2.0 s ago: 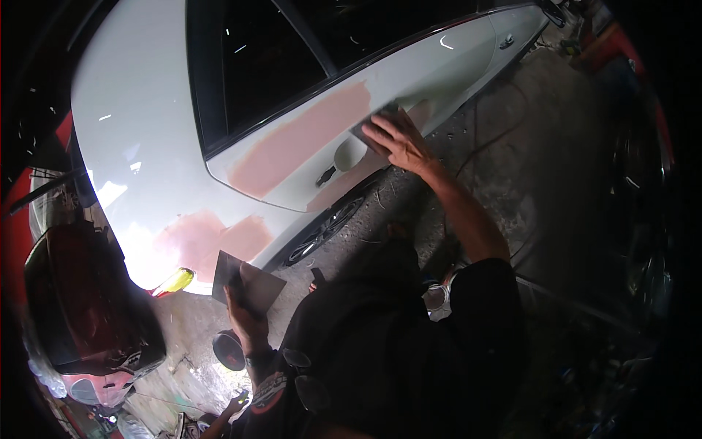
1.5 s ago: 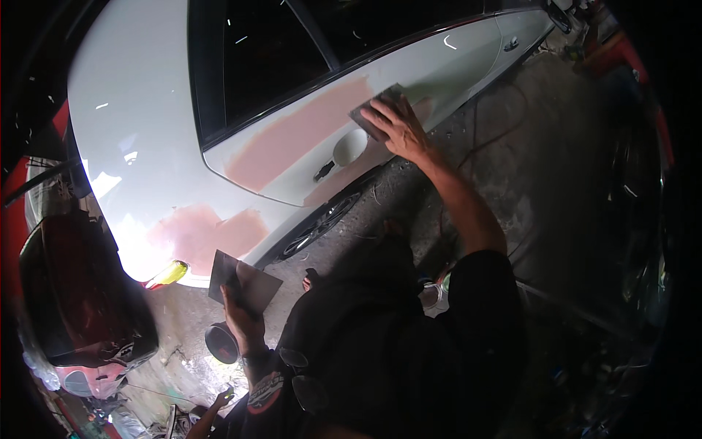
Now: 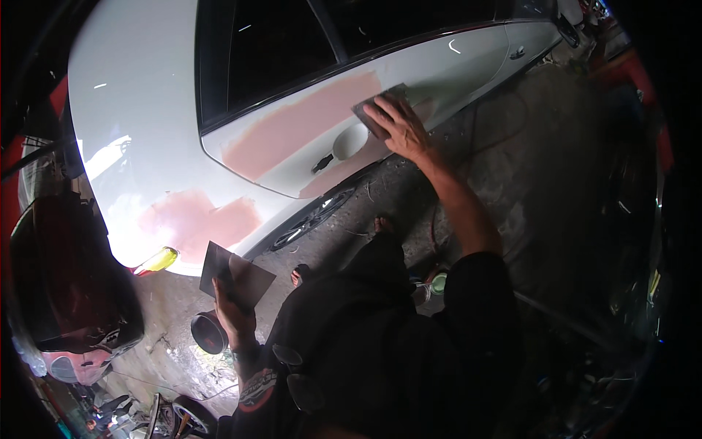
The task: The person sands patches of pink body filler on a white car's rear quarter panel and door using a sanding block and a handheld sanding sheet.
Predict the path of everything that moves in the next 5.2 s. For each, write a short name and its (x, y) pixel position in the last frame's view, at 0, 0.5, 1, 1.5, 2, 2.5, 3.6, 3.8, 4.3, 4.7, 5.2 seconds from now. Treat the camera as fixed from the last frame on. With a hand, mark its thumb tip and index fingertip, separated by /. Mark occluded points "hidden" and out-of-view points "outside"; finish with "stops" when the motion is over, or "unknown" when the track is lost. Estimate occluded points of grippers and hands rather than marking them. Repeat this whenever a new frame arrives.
square metal filler spreader: (236, 277) (241, 265) (260, 247) (286, 212) (248, 186) (284, 205) (315, 222) (303, 215) (301, 207) (301, 247) (316, 285)
square metal filler spreader: (382, 111) (382, 114) (339, 170) (348, 168) (345, 228) (353, 202) (361, 194) (360, 221) (336, 248) (383, 241) (367, 267)
left hand: (217, 281)/(229, 264) (217, 268)/(231, 251) (244, 232)/(262, 228) (265, 198)/(280, 235) (208, 182)/(246, 160) (264, 195)/(293, 185) (291, 203)/(309, 203) (296, 212)/(313, 216) (277, 196)/(306, 183) (283, 234)/(301, 224) (309, 276)/(323, 280)
right hand: (388, 128)/(364, 106) (371, 129)/(378, 106) (344, 173)/(342, 164) (342, 201)/(314, 186) (344, 254)/(319, 240) (381, 211)/(348, 193) (378, 226)/(350, 204) (352, 254)/(331, 237) (333, 283)/(315, 255) (386, 251)/(381, 231) (379, 268)/(371, 255)

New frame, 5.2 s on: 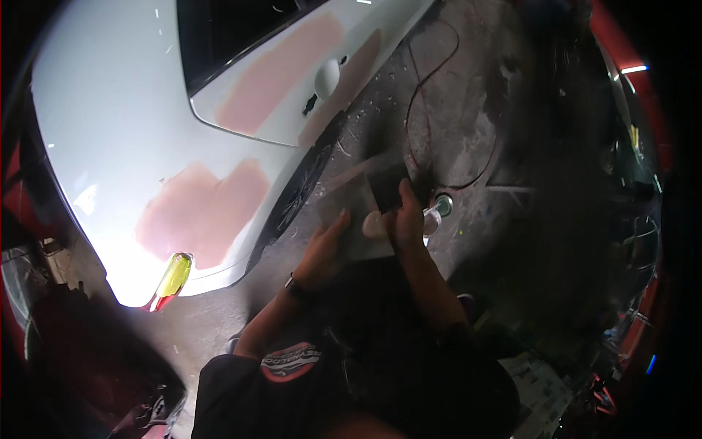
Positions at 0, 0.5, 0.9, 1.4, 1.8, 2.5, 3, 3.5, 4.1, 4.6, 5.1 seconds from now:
square metal filler spreader: (353, 219) (365, 222) (396, 197) (381, 157) (361, 165) (355, 163) (352, 162) (353, 172) (345, 182) (355, 181) (342, 186)
square metal filler spreader: (389, 189) (364, 234) (418, 181) (399, 138) (378, 146) (370, 150) (368, 150) (371, 158) (355, 159) (353, 153) (337, 158)
left hand: (344, 212)/(356, 214) (359, 210)/(362, 212) (393, 186)/(393, 190) (376, 150)/(379, 149) (359, 157)/(362, 158) (352, 160)/(358, 158) (357, 170)/(356, 156) (351, 169)/(357, 167) (342, 180)/(343, 177) (347, 179)/(353, 176) (335, 185)/(340, 180)
right hand: (402, 183)/(388, 177) (368, 267)/(372, 267) (368, 260)/(365, 272) (381, 201)/(383, 196) (377, 169)/(380, 166) (427, 162)/(424, 161) (433, 181)/(425, 182) (405, 174)/(410, 170) (356, 168)/(351, 171) (355, 157)/(351, 151) (343, 168)/(340, 157)

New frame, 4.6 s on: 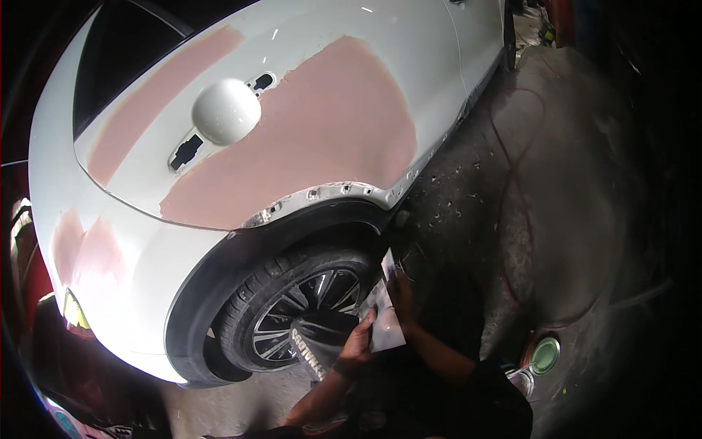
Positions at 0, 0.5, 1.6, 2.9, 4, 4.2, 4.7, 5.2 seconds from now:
square metal filler spreader: (382, 318) (356, 324) (360, 311) (342, 249) (348, 318) stops
square metal filler spreader: (391, 272) (360, 278) (419, 272) (405, 245) (299, 124) (293, 120) (300, 115) (296, 111)
left hand: (365, 314)/(383, 310) (340, 320)/(358, 314) (342, 311)/(357, 302) (318, 265)/(330, 244) (331, 324)/(338, 322) (325, 321)/(340, 324) (326, 321)/(341, 325) (330, 324)/(342, 322)
right hand: (391, 279)/(391, 270) (367, 294)/(368, 277) (427, 280)/(422, 268) (417, 279)/(395, 263) (329, 125)/(287, 124) (319, 123)/(280, 120) (319, 127)/(288, 121) (318, 119)/(281, 123)

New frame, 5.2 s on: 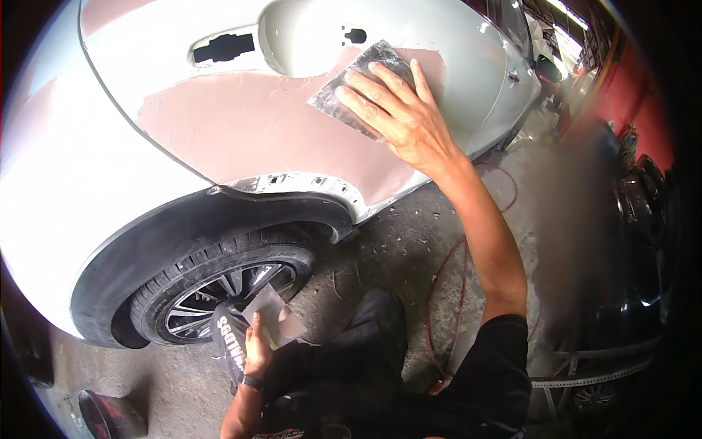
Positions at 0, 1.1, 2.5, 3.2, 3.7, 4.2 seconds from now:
square metal filler spreader: (363, 90) (383, 164) (359, 108) (385, 160) (386, 186) (419, 152)
left hand: (253, 318)/(264, 318) (251, 346)/(246, 318) (255, 321)/(266, 320) (253, 345)/(249, 318) (250, 347)/(246, 320) (256, 343)/(250, 316)
right hand: (376, 112)/(341, 92) (385, 184)/(366, 172) (370, 126)/(336, 101) (388, 177)/(367, 168) (384, 203)/(369, 194) (422, 174)/(404, 146)

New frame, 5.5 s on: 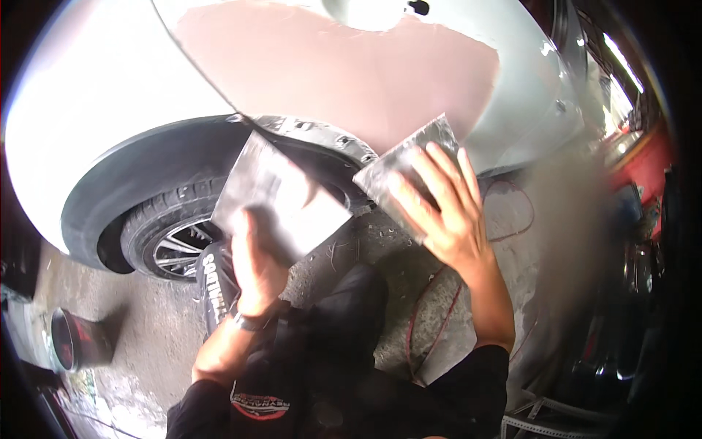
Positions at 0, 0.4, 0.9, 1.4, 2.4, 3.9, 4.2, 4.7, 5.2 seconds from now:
square metal filler spreader: (280, 200) (288, 188) (264, 268) (259, 281) (263, 282) (264, 285) (262, 284) (259, 286) (252, 290)
square metal filler spreader: (410, 176) (371, 197) (408, 67) (406, 66) (419, 58) (408, 51) (409, 64) (417, 106) (413, 146)
left hand: (239, 221)/(258, 202) (256, 207)/(275, 186) (244, 280)/(244, 263) (244, 300)/(242, 272) (249, 303)/(245, 277) (248, 302)/(249, 277) (248, 304)/(248, 277) (243, 307)/(244, 278) (234, 310)/(236, 282)
right hand: (414, 205)/(395, 175) (368, 242)/(343, 215) (418, 95)/(394, 55) (420, 98)/(385, 58) (413, 82)/(394, 50) (413, 82)/(390, 43) (419, 90)/(385, 61) (413, 130)/(395, 111) (406, 165)/(393, 150)

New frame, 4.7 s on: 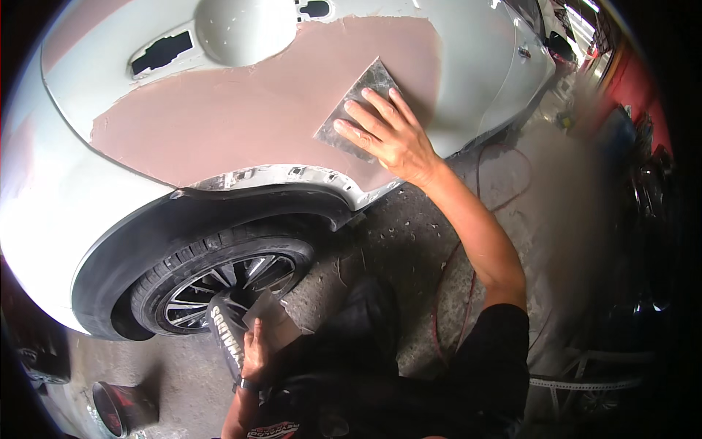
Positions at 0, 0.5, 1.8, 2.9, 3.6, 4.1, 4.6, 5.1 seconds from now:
square metal filler spreader: (272, 322) (267, 326) (266, 322) (281, 299) (276, 303) (268, 312) (264, 315) (292, 284)
square metal filler spreader: (361, 110) (376, 147) (389, 199) (321, 67) (356, 107) (384, 157) (386, 180) (336, 292)
left hand: (262, 344)/(255, 318) (255, 348)/(249, 323) (257, 325)/(257, 310) (275, 295)/(281, 308) (269, 301)/(273, 300) (264, 330)/(253, 306) (258, 336)/(255, 309) (285, 286)/(291, 287)
right hand: (366, 135)/(339, 123) (376, 168)/(357, 159) (407, 214)/(396, 193) (334, 95)/(297, 65) (366, 134)/(330, 118) (383, 176)/(362, 163) (386, 200)/(372, 186) (357, 303)/(338, 286)

